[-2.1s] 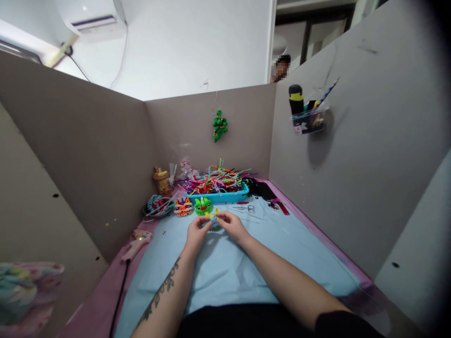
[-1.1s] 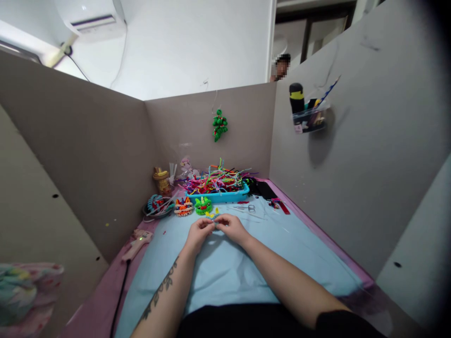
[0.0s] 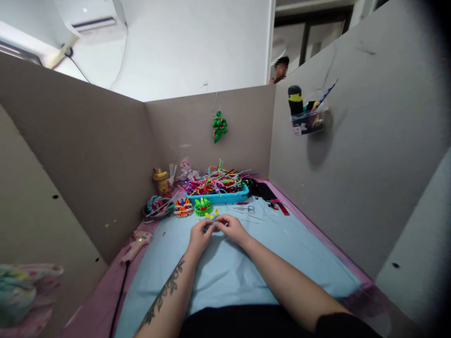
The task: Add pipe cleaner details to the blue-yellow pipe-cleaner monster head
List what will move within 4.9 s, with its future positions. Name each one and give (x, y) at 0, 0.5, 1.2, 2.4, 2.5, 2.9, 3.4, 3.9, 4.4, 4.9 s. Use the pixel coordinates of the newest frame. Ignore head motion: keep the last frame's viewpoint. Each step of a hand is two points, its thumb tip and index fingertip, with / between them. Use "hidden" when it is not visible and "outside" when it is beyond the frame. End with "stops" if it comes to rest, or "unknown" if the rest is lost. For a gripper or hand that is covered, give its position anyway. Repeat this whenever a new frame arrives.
left hand: (215, 226)/(215, 224) (215, 225)/(215, 233) (214, 226)/(215, 224) (211, 223)/(210, 220) (212, 224)/(211, 220) (212, 222)/(211, 222) (214, 224)/(213, 223) (214, 225)/(214, 224) (216, 226)/(216, 228) (215, 224)/(213, 232)

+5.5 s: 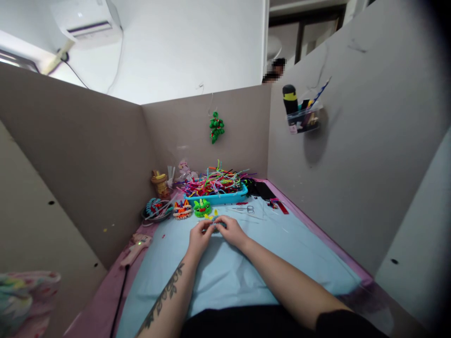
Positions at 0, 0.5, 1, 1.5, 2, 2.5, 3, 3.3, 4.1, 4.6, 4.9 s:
left hand: (214, 226)/(213, 224) (213, 223)/(214, 229) (213, 226)/(211, 223) (212, 225)/(211, 223) (212, 225)/(210, 222) (213, 225)/(211, 219) (212, 224)/(210, 223) (201, 224)/(198, 220) (208, 223)/(204, 217) stops
right hand: (218, 225)/(214, 224) (216, 228)/(213, 232) (217, 224)/(215, 222) (216, 225)/(214, 220) (217, 223)/(217, 224) (218, 221)/(218, 220) (215, 228)/(211, 223) (226, 217)/(225, 217) (220, 220)/(220, 220) (218, 224)/(214, 220) (216, 225)/(214, 224)

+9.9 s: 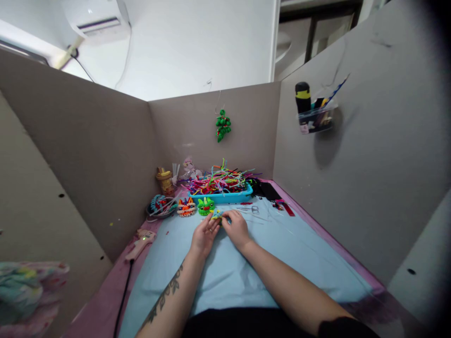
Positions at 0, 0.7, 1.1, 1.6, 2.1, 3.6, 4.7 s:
left hand: (209, 218)/(213, 213) (212, 221)/(215, 213) (210, 220)/(214, 214) (211, 219)/(217, 215) (210, 219)/(217, 216) (209, 219)/(207, 213) (222, 227)/(215, 212)

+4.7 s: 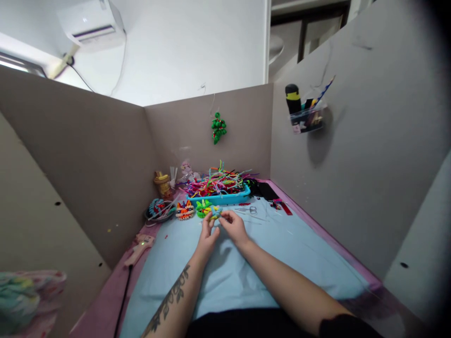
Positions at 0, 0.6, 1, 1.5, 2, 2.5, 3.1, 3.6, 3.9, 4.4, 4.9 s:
blue-yellow pipe-cleaner monster head: (215, 213) (216, 215) (216, 218) (214, 218) (218, 218) (204, 215) (206, 215) (210, 217) (206, 214) stops
left hand: (220, 229)/(213, 214) (219, 226)/(214, 215) (216, 227)/(213, 216) (215, 224)/(211, 216) (217, 225)/(213, 217) (197, 219)/(194, 217) (205, 219)/(200, 220) (213, 224)/(203, 217) (206, 220)/(200, 214) (201, 220)/(195, 213) (202, 220)/(195, 214)
right hand: (221, 218)/(221, 217) (222, 220)/(221, 218) (223, 220)/(219, 220) (222, 220)/(218, 218) (223, 218)/(223, 211) (215, 226)/(214, 224) (211, 229)/(212, 230) (217, 219)/(220, 218) (220, 215)/(221, 218) (218, 223)/(219, 217) (218, 222)/(216, 220)

